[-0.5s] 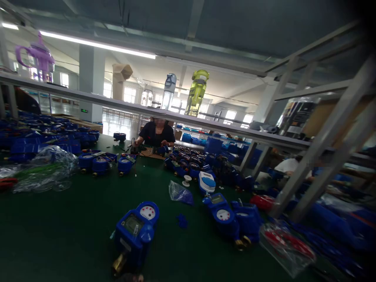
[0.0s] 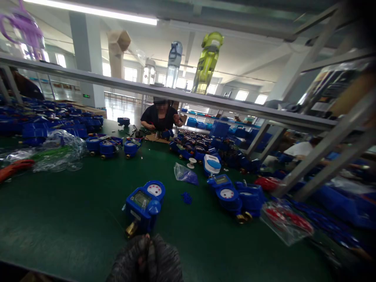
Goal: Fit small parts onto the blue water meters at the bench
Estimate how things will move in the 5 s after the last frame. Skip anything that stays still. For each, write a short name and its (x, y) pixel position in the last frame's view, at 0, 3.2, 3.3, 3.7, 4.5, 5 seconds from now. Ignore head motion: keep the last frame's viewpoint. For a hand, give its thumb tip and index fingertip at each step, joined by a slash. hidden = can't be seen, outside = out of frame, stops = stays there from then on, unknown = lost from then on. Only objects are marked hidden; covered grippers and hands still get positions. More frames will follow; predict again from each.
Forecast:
blue water meter: (226, 193) (226, 192) (222, 193) (222, 213) (159, 217) (165, 221)
right hand: (147, 244)/(145, 246) (225, 190)/(231, 185) (225, 193)/(231, 186) (230, 213)/(231, 205) (192, 204)/(192, 203) (193, 205)/(192, 205)

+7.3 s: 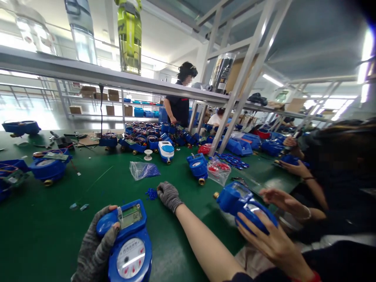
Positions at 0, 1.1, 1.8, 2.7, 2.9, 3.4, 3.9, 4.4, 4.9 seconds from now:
blue water meter: (129, 244) (129, 245) (121, 247) (124, 237) (124, 242) (127, 248) stops
left hand: (121, 222)/(113, 206) (120, 223)/(113, 207) (108, 221)/(114, 210) (121, 223)/(113, 208) (120, 224)/(114, 207) (120, 220)/(116, 204) stops
right hand: (160, 191)/(159, 190) (160, 215)/(160, 213) (118, 250)/(115, 255) (98, 279)/(110, 264) (116, 253)/(117, 247) (146, 200)/(147, 199) (150, 211)/(150, 210) (152, 210)/(151, 210) (151, 213)/(148, 213)

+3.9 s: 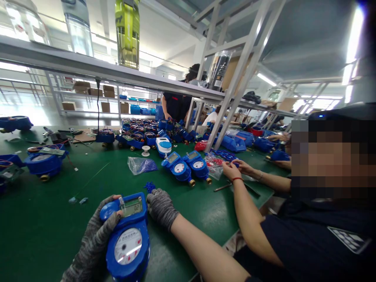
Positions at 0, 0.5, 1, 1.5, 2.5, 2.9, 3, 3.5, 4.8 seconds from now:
blue water meter: (128, 234) (127, 238) (129, 236) (134, 232) (123, 234) (122, 239) (123, 236) (127, 227) (130, 228)
left hand: (120, 209)/(114, 194) (122, 210)/(119, 196) (122, 209)/(118, 196) (125, 208)/(120, 197) (116, 248)/(101, 212) (105, 247)/(114, 212) (101, 243)/(111, 211) (120, 198)/(119, 195) (120, 203)/(122, 199)
right hand: (149, 203)/(149, 202) (151, 202)/(149, 202) (150, 204)/(147, 203) (151, 212)/(148, 210) (148, 214)/(147, 209) (155, 188)/(155, 186) (158, 185)/(158, 181) (204, 161)/(202, 160) (140, 211)/(136, 209)

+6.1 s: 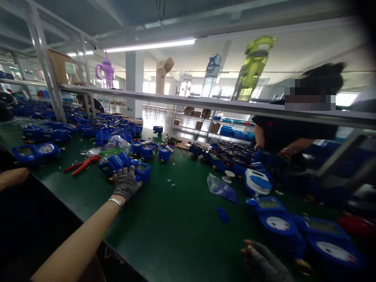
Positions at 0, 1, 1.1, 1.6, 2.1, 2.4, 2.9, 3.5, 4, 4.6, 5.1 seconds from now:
blue water meter: (275, 221) (273, 252) (244, 268) (199, 261) (197, 253) (198, 242) stops
left hand: (141, 182)/(132, 167) (173, 213)/(169, 196) (192, 242)/(187, 215) outside/(201, 263) outside (208, 281)/outside outside outside (206, 281)/outside outside outside

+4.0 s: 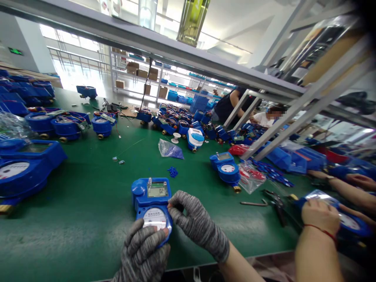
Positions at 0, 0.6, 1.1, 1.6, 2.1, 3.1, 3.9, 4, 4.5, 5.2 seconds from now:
blue water meter: (153, 210) (153, 211) (153, 210) (153, 211) (153, 211) (143, 204) (147, 206) (153, 214) (149, 205) (148, 204)
left hand: (161, 248)/(169, 249) (161, 251)/(170, 249) (161, 250)/(169, 249) (163, 248)/(170, 250) (162, 249)/(170, 251) (157, 259)/(168, 249) (161, 251)/(170, 247) (165, 245)/(172, 245) (140, 231)/(148, 233) (141, 227)/(145, 231)
right hand: (171, 207)/(170, 209) (170, 218)/(166, 217) (174, 209)/(169, 207) (180, 173)/(179, 173) (183, 179)/(182, 179) (136, 209)/(138, 211) (147, 224)/(141, 212) (167, 188)/(160, 181) (179, 172)/(178, 171) (178, 172)/(176, 171)

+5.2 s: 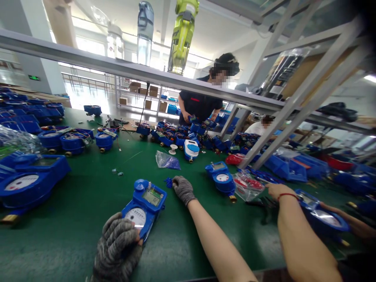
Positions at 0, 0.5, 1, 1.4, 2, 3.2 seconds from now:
right hand: (174, 183)/(172, 182) (179, 195)/(178, 195) (178, 195)/(176, 196) (175, 201)/(173, 201) (175, 208)/(173, 209) (163, 201)/(161, 201)

